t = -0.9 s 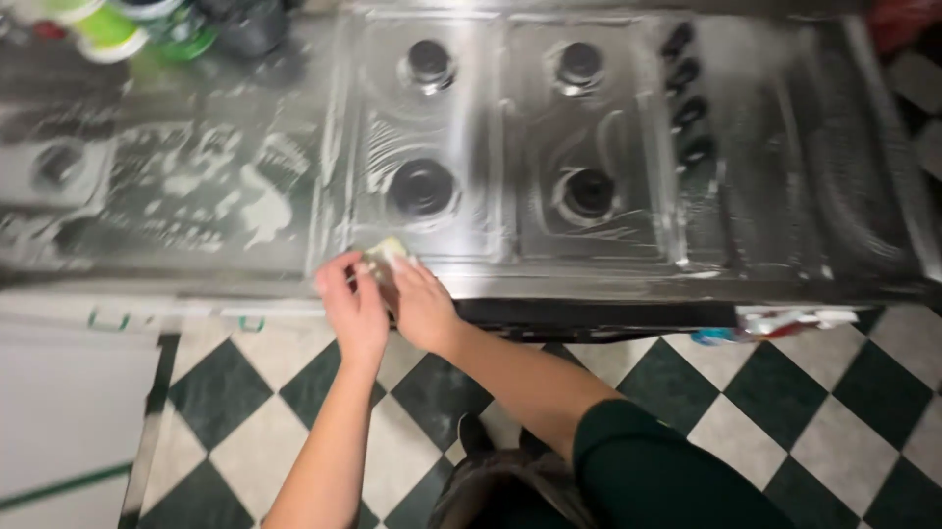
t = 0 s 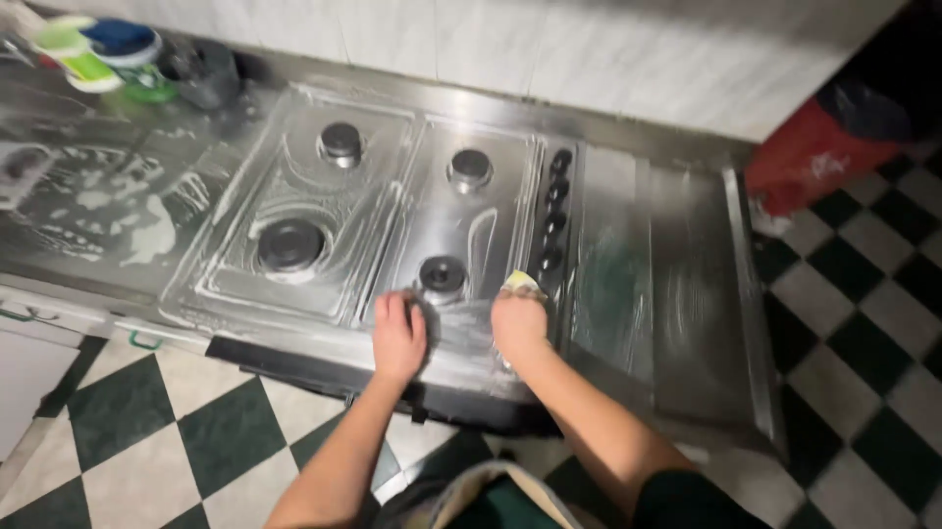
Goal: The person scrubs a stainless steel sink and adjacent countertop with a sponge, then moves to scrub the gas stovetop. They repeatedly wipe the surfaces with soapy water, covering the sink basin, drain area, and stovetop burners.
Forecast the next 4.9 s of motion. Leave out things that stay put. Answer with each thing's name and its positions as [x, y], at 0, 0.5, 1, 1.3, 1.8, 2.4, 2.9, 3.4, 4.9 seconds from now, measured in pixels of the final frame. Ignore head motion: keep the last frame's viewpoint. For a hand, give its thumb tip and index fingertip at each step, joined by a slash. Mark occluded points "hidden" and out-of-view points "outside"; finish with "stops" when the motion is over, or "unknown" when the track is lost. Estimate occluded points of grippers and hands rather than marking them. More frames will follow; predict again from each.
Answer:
soapy yellow sponge: [518, 285] [529, 175] [527, 139] [572, 148] [570, 264] [569, 290] [563, 240] [562, 199] [575, 235]
left hand: [415, 304]/[409, 292] [416, 319]/[404, 302] [418, 324]/[406, 309] [417, 321]/[406, 307] [415, 320]/[410, 307] [416, 324]/[410, 311] [420, 322]/[413, 307] [422, 326]/[413, 309] [561, 261]/[550, 245]
right hand: [509, 305]/[514, 294] [508, 196]/[511, 194] [534, 144]/[529, 139] [572, 162]/[568, 151] [566, 282]/[565, 264] [573, 307]/[572, 287] [572, 237]/[573, 239] [569, 201]/[572, 203] [581, 256]/[572, 239]

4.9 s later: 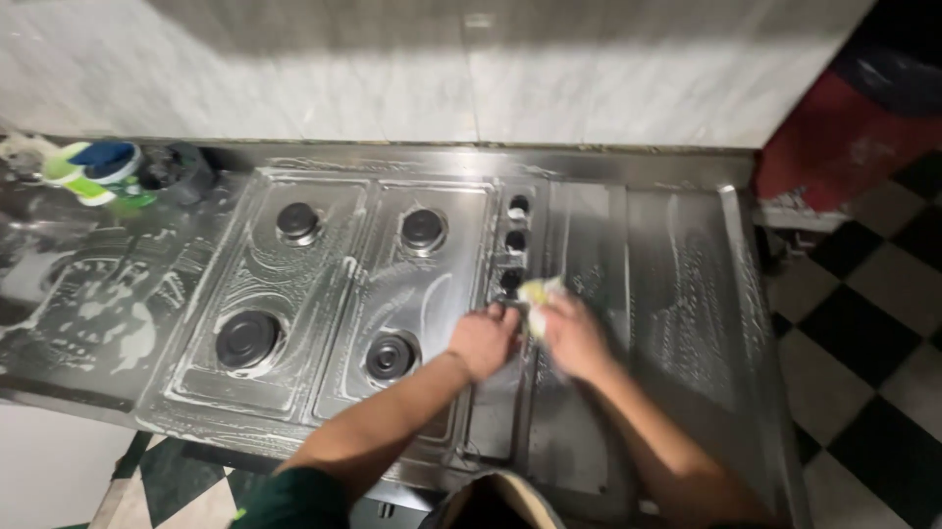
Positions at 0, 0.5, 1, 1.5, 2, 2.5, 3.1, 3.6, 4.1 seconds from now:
soapy yellow sponge: [540, 300] [584, 212] [585, 214] [616, 395] [561, 404] [319, 421] [157, 307] [73, 276] [115, 241]
left hand: [518, 335]/[507, 317] [517, 284]/[508, 271] [509, 287]/[513, 263] [501, 295]/[497, 270] [427, 392]/[422, 359] [197, 478]/[190, 445] outside outside outside
right hand: [549, 323]/[537, 305] [601, 226]/[589, 211] [593, 242]/[578, 214] [628, 423]/[611, 408] [580, 422]/[562, 401] [339, 439]/[319, 425] [153, 337]/[154, 311] [68, 297]/[67, 267] [119, 261]/[119, 237]

